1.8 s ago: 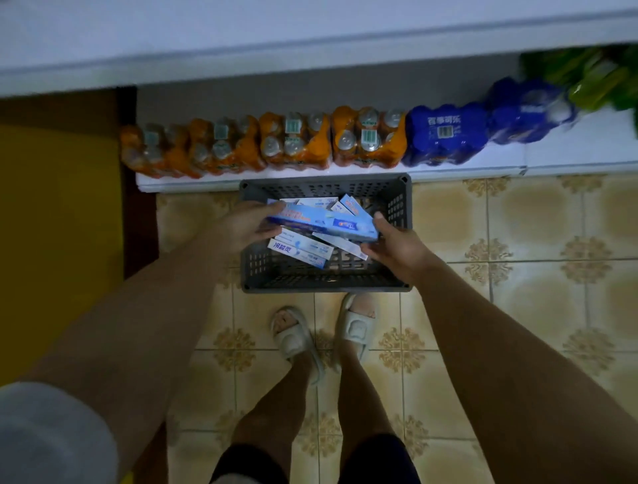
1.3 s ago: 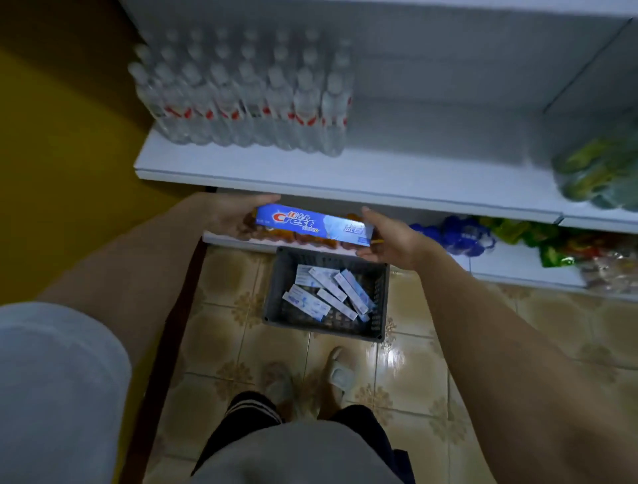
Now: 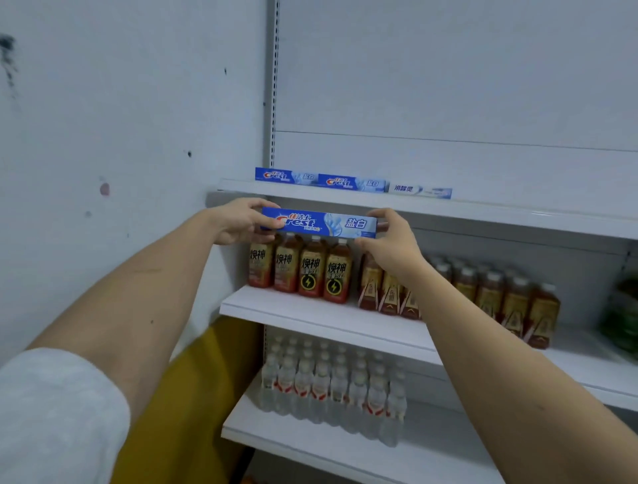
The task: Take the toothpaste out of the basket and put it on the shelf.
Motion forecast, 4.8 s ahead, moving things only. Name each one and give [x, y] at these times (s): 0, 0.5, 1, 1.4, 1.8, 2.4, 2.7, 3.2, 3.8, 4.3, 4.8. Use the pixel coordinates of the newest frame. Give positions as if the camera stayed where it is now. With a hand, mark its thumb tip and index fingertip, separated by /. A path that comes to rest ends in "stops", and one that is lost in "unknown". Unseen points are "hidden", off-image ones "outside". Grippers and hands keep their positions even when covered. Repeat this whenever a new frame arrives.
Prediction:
blue Crest toothpaste box: [319, 224] [320, 180] [290, 173] [287, 178] stops
left hand: [284, 225]/[284, 212] [289, 184]/[285, 173] [265, 175]/[260, 166] [265, 179]/[260, 170] [262, 177]/[253, 167] [267, 177]/[254, 175] [291, 217]/[274, 221] [331, 367]/[319, 371] outside outside outside
right hand: [357, 239]/[367, 215] [355, 191]/[361, 174] [318, 182]/[324, 166] [313, 183]/[316, 172] [313, 175]/[315, 164] [317, 174]/[320, 170] [316, 226]/[317, 224] [335, 376]/[339, 378] outside outside outside

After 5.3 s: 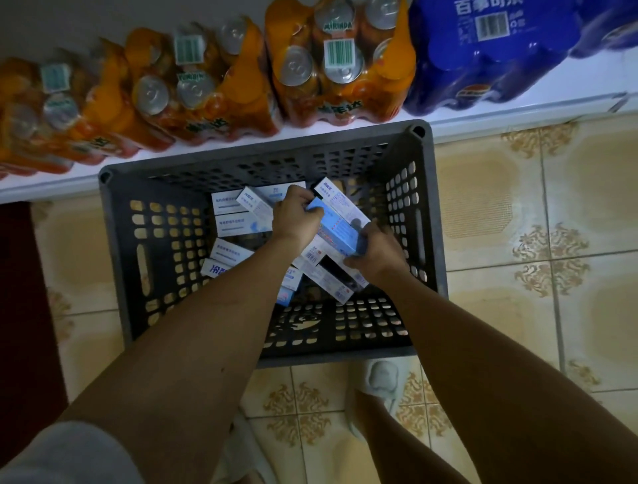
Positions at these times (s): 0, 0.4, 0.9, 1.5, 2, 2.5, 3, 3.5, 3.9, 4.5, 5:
blue Crest toothpaste box: [336, 229] [306, 249] hidden hidden hidden hidden hidden hidden hidden hidden hidden
left hand: [317, 207]/[312, 201] [284, 196]/[274, 191] unknown
right hand: [347, 260]/[358, 225] [305, 280]/[330, 258] unknown

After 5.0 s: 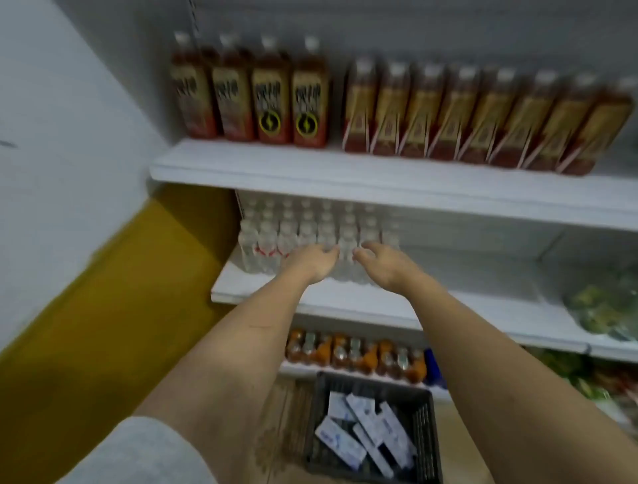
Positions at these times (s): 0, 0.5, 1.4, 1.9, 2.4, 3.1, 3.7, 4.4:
white Lengsuanling toothpaste box with pink label: [391, 442] [391, 440] [390, 438] [376, 435] [363, 460] [388, 426] [437, 363] outside
left hand: [338, 244]/[325, 248] [365, 380]/[356, 385] [378, 426]/[378, 419] [359, 428]/[358, 416] [337, 470]/[336, 460] [359, 429]/[360, 421] [363, 366]/[374, 347] [380, 162]/[392, 144]
right hand: [353, 246]/[362, 241] [380, 391]/[381, 391] [400, 455]/[401, 461] [387, 463]/[385, 460] [377, 465]/[375, 455] [407, 440]/[404, 427] [459, 385]/[446, 362] [548, 179]/[531, 158]

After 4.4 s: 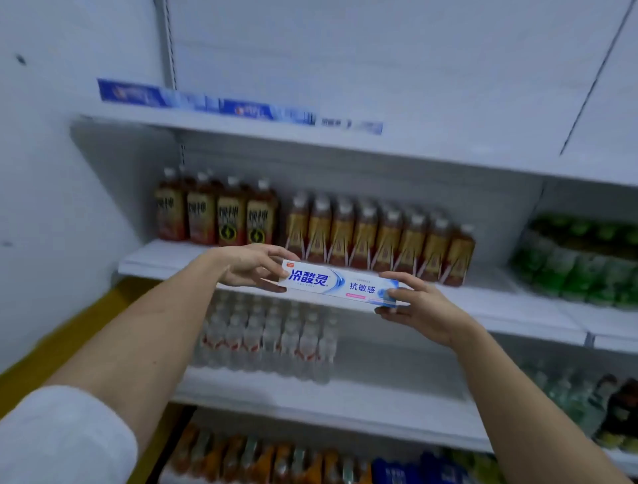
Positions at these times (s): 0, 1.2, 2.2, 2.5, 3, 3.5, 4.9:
white Lengsuanling toothpaste box with pink label: [339, 283] [411, 123] [412, 134] [424, 137] [449, 130] [426, 133] [419, 137]
left hand: [285, 277]/[296, 265] [376, 112]/[371, 117] [378, 130]/[383, 118] [383, 125]/[396, 123] [407, 122]/[419, 122] [362, 119]/[370, 115] [378, 119]/[368, 116]
right hand: [387, 294]/[379, 280] [463, 109]/[453, 128] [431, 142]/[437, 129] [438, 143]/[441, 132] [457, 133]/[453, 118] [440, 133]/[433, 123] [437, 113]/[434, 110]

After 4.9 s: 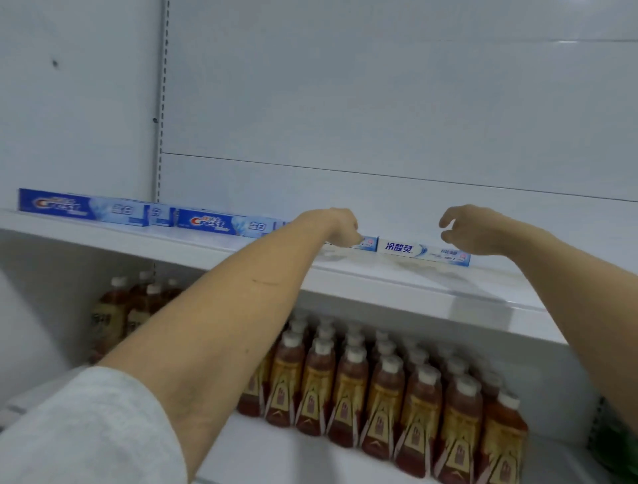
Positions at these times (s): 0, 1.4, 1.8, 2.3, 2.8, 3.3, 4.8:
left hand: [358, 237]/[349, 230] outside outside unknown
right hand: [441, 232]/[437, 227] outside outside outside outside outside outside

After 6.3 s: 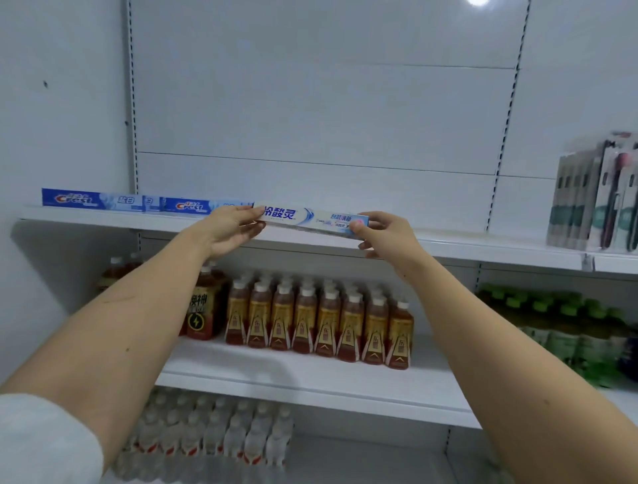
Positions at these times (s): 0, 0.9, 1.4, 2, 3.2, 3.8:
white and blue Lengsuanling toothpaste box: [311, 219] [297, 217] [289, 215] [287, 213] stops
left hand: [263, 211]/[264, 212] [268, 217]/[270, 209] [264, 215]/[260, 210] [263, 212]/[268, 216] [263, 208]/[251, 212] [249, 355]/[234, 353]
right hand: [353, 222]/[355, 219] [332, 216]/[325, 212] [309, 220]/[308, 214] [309, 214]/[304, 210] [270, 211]/[280, 213] [261, 365]/[261, 357]

